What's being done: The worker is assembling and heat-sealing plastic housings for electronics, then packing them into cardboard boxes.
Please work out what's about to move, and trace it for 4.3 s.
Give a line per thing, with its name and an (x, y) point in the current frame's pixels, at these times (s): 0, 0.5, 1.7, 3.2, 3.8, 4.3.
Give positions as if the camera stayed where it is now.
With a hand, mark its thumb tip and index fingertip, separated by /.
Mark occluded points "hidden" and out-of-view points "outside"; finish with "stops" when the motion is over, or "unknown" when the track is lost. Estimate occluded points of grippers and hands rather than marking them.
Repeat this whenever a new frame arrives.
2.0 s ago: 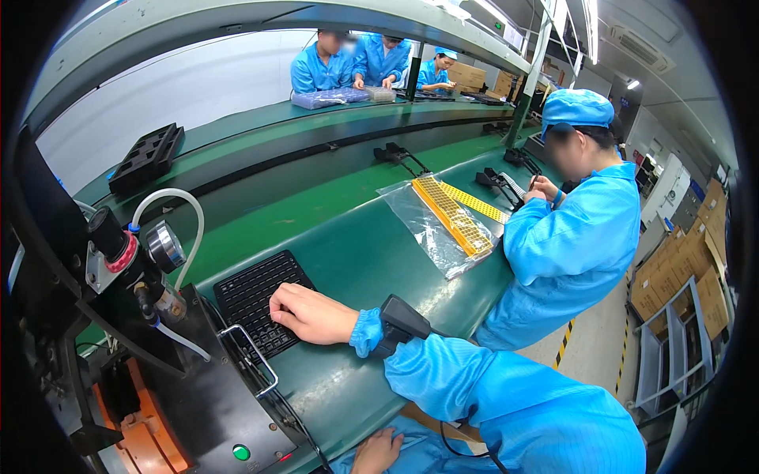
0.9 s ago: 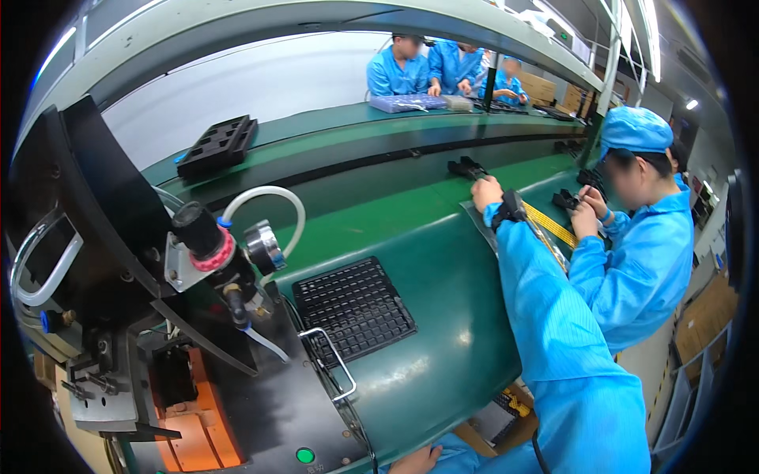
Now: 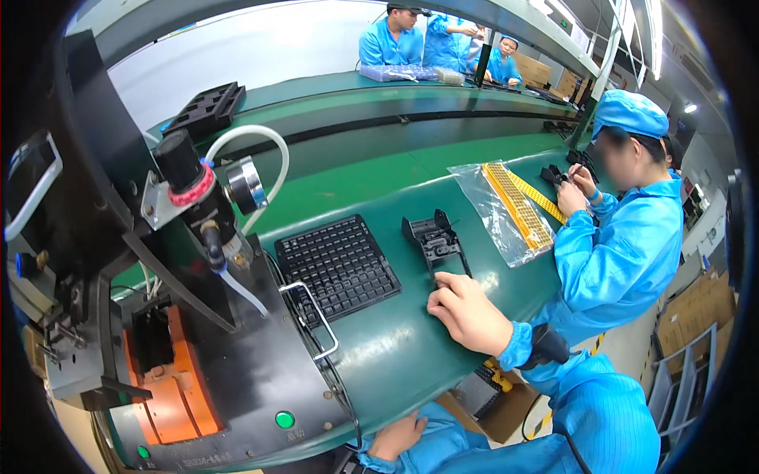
black plastic housing frame: (436, 250) (433, 278) (439, 289) (164, 395) (179, 400) (167, 403)
left hand: (426, 419)/(418, 409) (424, 419)/(415, 411) (425, 419)/(417, 412) (141, 430)/(143, 416) (169, 429)/(148, 389) outside
right hand: (439, 305)/(437, 296) (447, 258)/(446, 255) (445, 347)/(443, 327) (183, 454)/(173, 430) (215, 457)/(187, 390) outside

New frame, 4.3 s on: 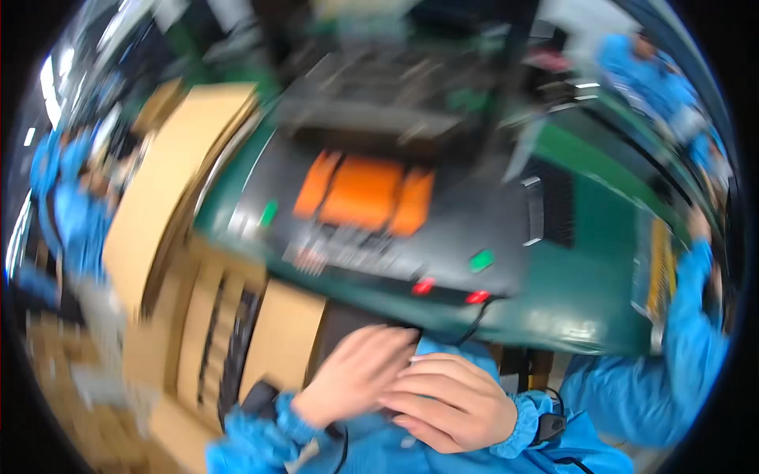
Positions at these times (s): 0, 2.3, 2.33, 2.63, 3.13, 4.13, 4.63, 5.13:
left hand: (393, 379)/(405, 354) (442, 374)/(443, 366) (443, 375)/(445, 366) (432, 376)/(434, 368) (438, 374)/(440, 366) (431, 367)/(431, 360) (436, 360)/(434, 353) (434, 359)/(433, 354)
right hand: (396, 412)/(386, 384) (358, 429)/(349, 404) (358, 427)/(350, 401) (350, 430)/(341, 408) (346, 426)/(343, 400) (570, 244)/(568, 234) (506, 163)/(507, 163) (516, 154)/(513, 154)

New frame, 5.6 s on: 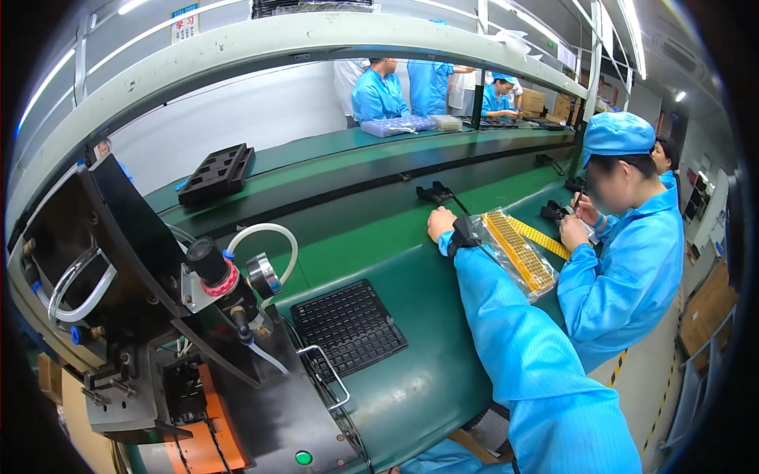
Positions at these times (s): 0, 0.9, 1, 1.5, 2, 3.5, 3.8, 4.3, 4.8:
black plastic housing frame: (192, 419) (192, 419) (192, 419) (192, 419) (192, 419) (192, 419) (200, 441) hidden hidden
black plastic housing frame: (440, 198) (449, 260) (454, 288) (452, 316) (452, 316) (458, 345) (349, 457) (268, 470) (224, 461)
left hand: (394, 470)/(390, 465) (397, 468)/(393, 465) (394, 473)/(391, 470) (397, 471)/(394, 466) (397, 472)/(392, 463) outside outside/(215, 446) unknown
right hand: (432, 229)/(433, 223) (455, 301)/(454, 295) (450, 329)/(451, 323) (469, 303)/(463, 298) (460, 300)/(458, 298) (469, 402)/(471, 386) outside outside outside/(239, 473)

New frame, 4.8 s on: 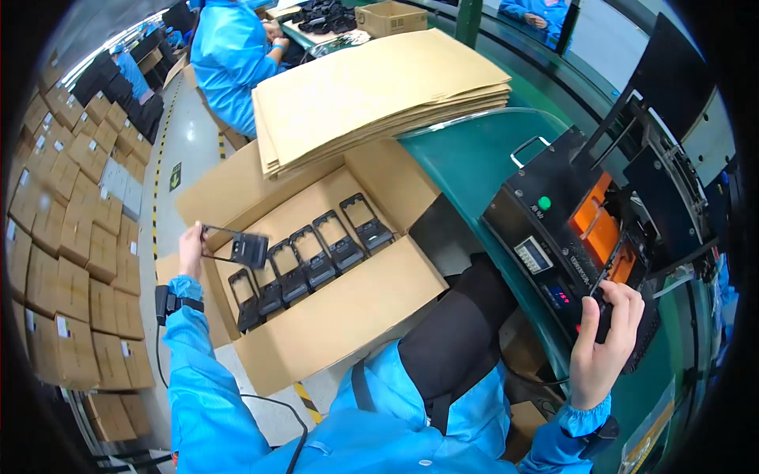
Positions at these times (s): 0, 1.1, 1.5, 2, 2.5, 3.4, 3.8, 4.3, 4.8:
black plastic housing frame: (235, 246) (332, 190) stops
black plastic housing frame: (617, 273) (601, 233) (601, 240) (598, 249) (609, 237) stops
black plastic housing frame: (695, 370) (695, 370) (695, 370) (695, 370) (695, 370) (695, 370) (695, 370) (697, 347) (663, 383)
left hand: (198, 222)/(205, 235) (420, 215)/(429, 207) (578, 231)/(587, 210) (576, 232)/(586, 203) (545, 232)/(551, 186) (467, 369)/(465, 366) stops
right hand: (592, 303)/(606, 287) (565, 243)/(583, 233) (551, 274)/(580, 249) (566, 273)/(605, 246) (565, 316)/(610, 287) (629, 271)/(629, 272) (666, 305)/(668, 301) (679, 355)/(683, 352) (618, 397)/(626, 393)

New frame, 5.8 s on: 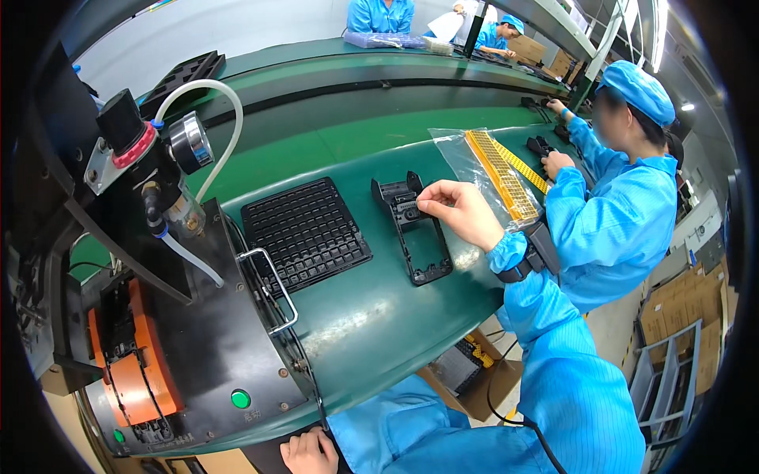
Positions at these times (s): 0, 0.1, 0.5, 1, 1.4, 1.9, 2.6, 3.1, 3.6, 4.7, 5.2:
black plastic housing frame: (128, 370) (128, 370) (128, 370) (128, 370) (128, 370) (135, 401) (123, 467) outside hidden hidden hidden
black plastic housing frame: (412, 229) (412, 229) (412, 229) (412, 229) (412, 229) (432, 247) (203, 448) (157, 457) (125, 444) (124, 398) (130, 403)
left hand: (322, 436)/(319, 436) (322, 436)/(319, 436) (320, 435)/(319, 434) (321, 437)/(318, 436) (317, 438)/(316, 433) (188, 441)/(149, 412) outside outside outside (132, 407)/(118, 374) (136, 410)/(118, 374)
right hand: (423, 206)/(422, 203) (423, 207)/(421, 203) (423, 208)/(421, 206) (423, 208)/(421, 203) (437, 217)/(434, 208) (437, 305)/(438, 288) outside outside outside (174, 443)/(140, 391) (145, 426)/(132, 342)

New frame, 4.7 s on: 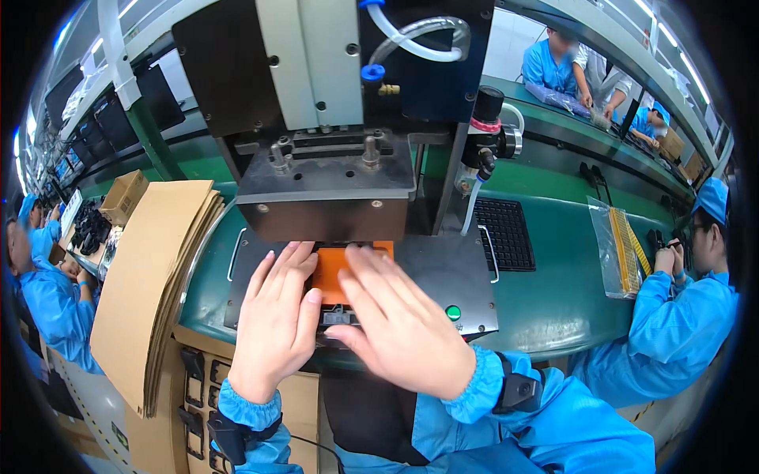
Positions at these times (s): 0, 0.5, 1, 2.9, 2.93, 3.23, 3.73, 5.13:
black plastic housing frame: (344, 275) (344, 282) (338, 290) stops
black plastic housing frame: (595, 181) (595, 181) (595, 181) hidden hidden hidden hidden (570, 280)
flat cardboard divider sheet: hidden hidden hidden outside outside (215, 453) (221, 416) (218, 433)
left hand: (313, 292)/(313, 260) (312, 296)/(311, 261) (300, 338)/(274, 291) unknown
right hand: (337, 337)/(347, 280) (318, 311)/(355, 242) (407, 357)/(432, 293) (428, 394)/(417, 378) (429, 395)/(418, 380) (438, 394)/(428, 377) (462, 390)/(453, 373) (547, 304)/(556, 284)

